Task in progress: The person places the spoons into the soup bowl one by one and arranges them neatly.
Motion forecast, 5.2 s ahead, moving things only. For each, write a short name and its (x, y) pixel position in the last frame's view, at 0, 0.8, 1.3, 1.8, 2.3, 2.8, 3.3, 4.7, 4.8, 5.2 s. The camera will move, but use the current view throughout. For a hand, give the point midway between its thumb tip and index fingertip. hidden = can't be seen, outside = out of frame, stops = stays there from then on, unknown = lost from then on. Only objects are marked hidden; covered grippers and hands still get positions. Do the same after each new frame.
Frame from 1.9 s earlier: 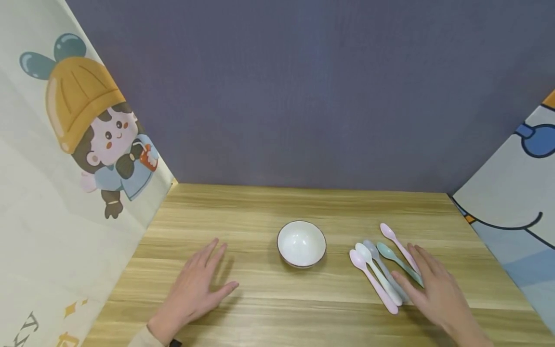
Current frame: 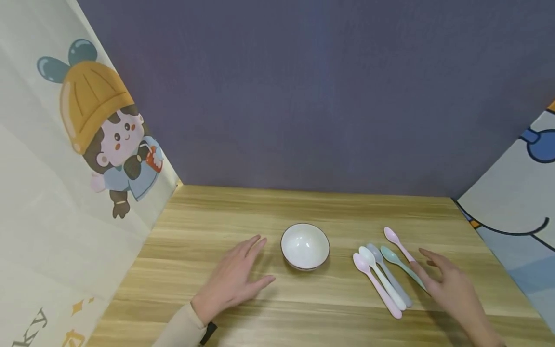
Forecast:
left hand: (271, 258) (282, 250) (291, 249) (296, 250) stops

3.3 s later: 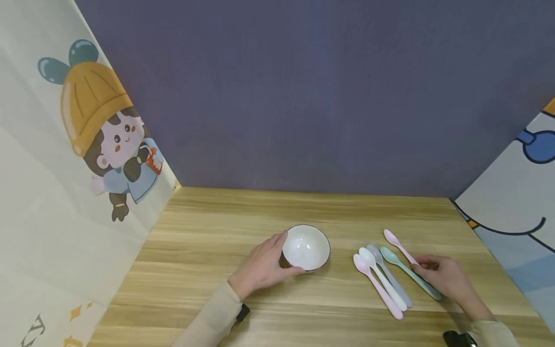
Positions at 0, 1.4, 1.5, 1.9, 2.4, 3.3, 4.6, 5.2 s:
pink plastic spoon: (407, 254) (409, 253) (409, 253) (406, 253) (404, 253) (394, 252) (372, 254) (361, 253)
right hand: (420, 264) (425, 266) (424, 265) (422, 265) (419, 265) (410, 266) (389, 266) (379, 265)

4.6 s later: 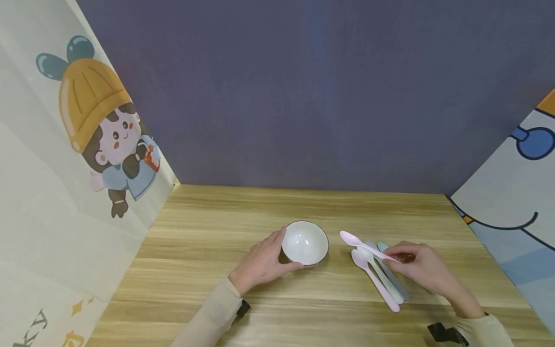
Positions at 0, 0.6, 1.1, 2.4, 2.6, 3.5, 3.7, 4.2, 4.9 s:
pink plastic spoon: (369, 249) (359, 248) (353, 248) (338, 249) (335, 249) (329, 245) (328, 245) (322, 246) (316, 247)
right hand: (386, 261) (376, 260) (370, 258) (353, 258) (350, 256) (342, 252) (340, 251) (332, 251) (328, 251)

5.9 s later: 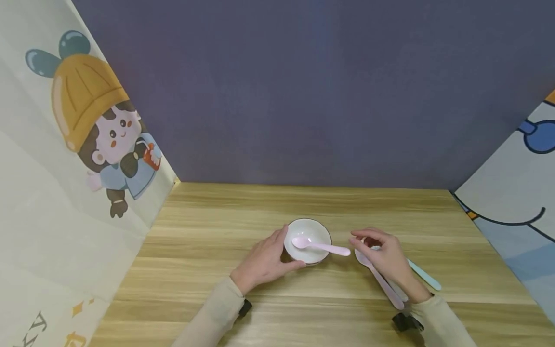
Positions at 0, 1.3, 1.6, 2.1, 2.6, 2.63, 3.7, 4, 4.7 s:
mint green plastic spoon: (415, 267) (415, 267) (415, 267) (415, 267) (415, 267) (415, 267) (405, 261) stops
right hand: (355, 240) (382, 238) (388, 240) (395, 246) (404, 252) (405, 252) (414, 265) stops

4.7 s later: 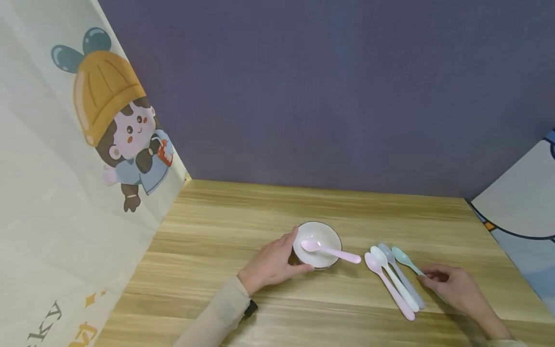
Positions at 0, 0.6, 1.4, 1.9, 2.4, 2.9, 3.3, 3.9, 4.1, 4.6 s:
mint green plastic spoon: (419, 271) (419, 269) (417, 266) (413, 264) (409, 258) (402, 256) (399, 254) (394, 251) (392, 250) (387, 250)
right hand: (426, 276) (427, 273) (423, 271) (419, 269) (414, 262) (408, 261) (404, 259) (399, 256) (398, 256) (392, 256)

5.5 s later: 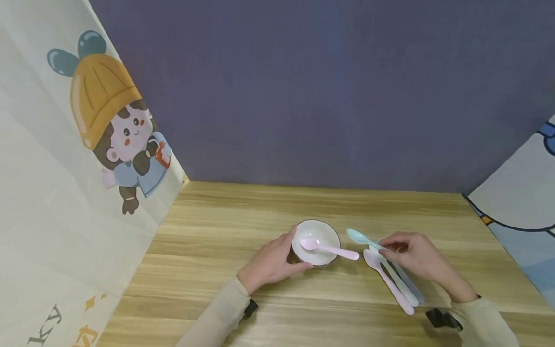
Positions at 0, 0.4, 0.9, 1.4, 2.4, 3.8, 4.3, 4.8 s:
mint green plastic spoon: (377, 246) (373, 245) (364, 244) (357, 241) (342, 240) (329, 242) stops
right hand: (382, 251) (378, 251) (369, 248) (361, 246) (346, 244) (333, 246) stops

